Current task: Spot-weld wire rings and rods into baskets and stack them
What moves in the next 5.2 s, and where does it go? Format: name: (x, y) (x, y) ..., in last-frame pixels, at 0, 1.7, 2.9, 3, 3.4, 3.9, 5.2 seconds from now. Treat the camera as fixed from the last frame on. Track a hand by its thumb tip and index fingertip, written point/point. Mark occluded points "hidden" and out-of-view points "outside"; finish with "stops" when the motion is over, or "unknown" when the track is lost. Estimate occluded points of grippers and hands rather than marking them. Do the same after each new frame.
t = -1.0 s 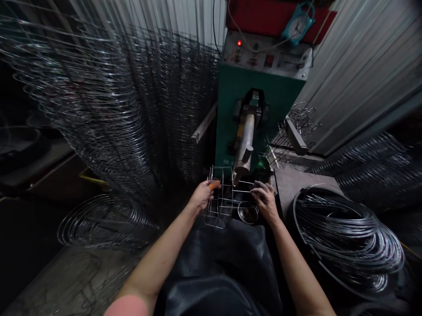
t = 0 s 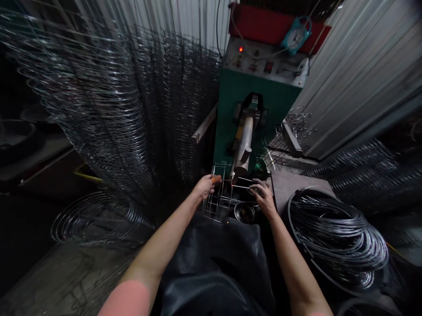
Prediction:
wire basket with arched handle: (218, 195) (212, 243) (218, 223) (219, 219) (222, 212) (225, 206) (222, 200)
left hand: (224, 177)/(219, 179) (213, 268)/(204, 240) (218, 224)/(210, 213) (219, 218)/(211, 208) (223, 203)/(214, 198) (225, 195)/(216, 192) (222, 192)/(214, 188)
right hand: (250, 189)/(248, 190) (230, 271)/(223, 259) (256, 206)/(258, 202) (253, 202)/(256, 199) (249, 190)/(252, 188) (248, 182)/(251, 181) (248, 179)/(250, 177)

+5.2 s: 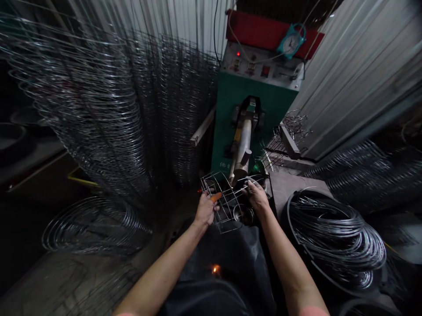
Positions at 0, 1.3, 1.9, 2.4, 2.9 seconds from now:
wire basket with arched handle: (222, 203) (205, 215) (202, 230) (240, 301) outside
left hand: (221, 194)/(214, 191) (197, 208)/(196, 203) (182, 224)/(187, 207) (189, 235)/(192, 202) (231, 196)/(235, 185)
right hand: (247, 181)/(249, 179) (249, 213)/(248, 205) (272, 215)/(270, 208) (234, 229)/(229, 220) (258, 197)/(254, 191)

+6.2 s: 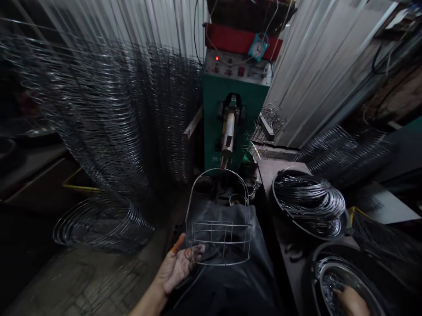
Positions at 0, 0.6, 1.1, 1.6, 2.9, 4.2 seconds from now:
wire basket with arched handle: (219, 239) (207, 244) (207, 226) (204, 222) (204, 201) (200, 194)
short wire piece: hidden hidden hidden (230, 194) (224, 170) hidden
left hand: (187, 240)/(197, 245) (196, 251)/(189, 243) (207, 233)/(195, 225) (201, 230)/(192, 221) (199, 200)/(193, 198) (197, 197)/(192, 192)

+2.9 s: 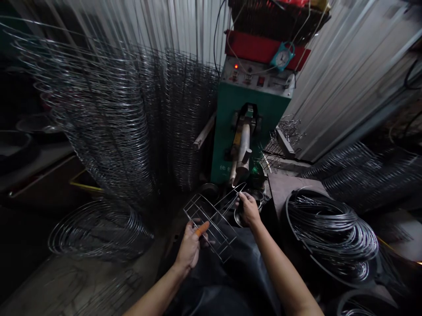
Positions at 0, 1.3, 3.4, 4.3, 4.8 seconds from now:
wire basket with arched handle: (210, 226) (207, 218) (213, 243) (208, 243) (204, 247)
left hand: (205, 228)/(198, 221) (204, 223)/(198, 213) (205, 248)/(198, 238) (199, 247)/(193, 240) (189, 245)/(173, 227)
right hand: (239, 192)/(239, 197) (235, 223)/(231, 223) unknown

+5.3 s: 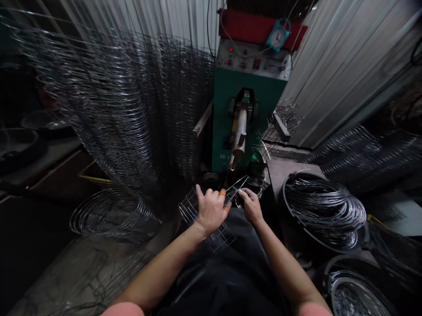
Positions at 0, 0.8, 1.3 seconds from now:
wire basket with arched handle: (207, 224) (209, 206) (212, 203)
short wire piece: (237, 190) (236, 177) (235, 172)
left hand: (233, 203)/(230, 194) (233, 186)/(230, 183) (233, 178)/(229, 177)
right hand: (239, 190)/(237, 195) (238, 177)/(237, 181) (238, 171)/(236, 174)

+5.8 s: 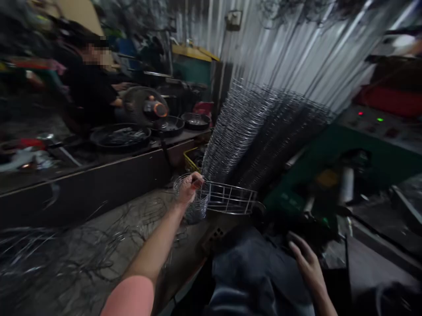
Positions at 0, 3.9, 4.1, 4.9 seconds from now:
wire basket frame: hidden hidden (301, 264) (305, 255)

